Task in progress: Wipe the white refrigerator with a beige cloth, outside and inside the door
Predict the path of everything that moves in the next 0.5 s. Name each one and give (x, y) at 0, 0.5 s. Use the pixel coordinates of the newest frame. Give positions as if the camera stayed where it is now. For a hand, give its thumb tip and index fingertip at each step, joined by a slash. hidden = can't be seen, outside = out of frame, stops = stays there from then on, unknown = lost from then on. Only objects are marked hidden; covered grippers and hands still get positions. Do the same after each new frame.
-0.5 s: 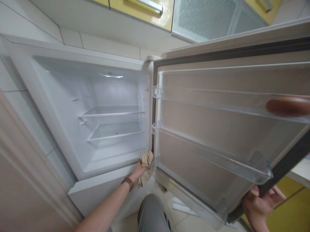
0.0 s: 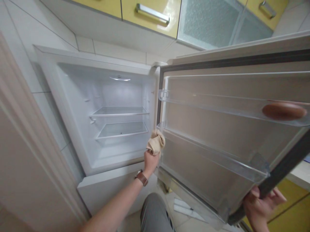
beige cloth: (156, 142) (167, 156)
left hand: (158, 150)/(157, 144) (165, 163)/(168, 161)

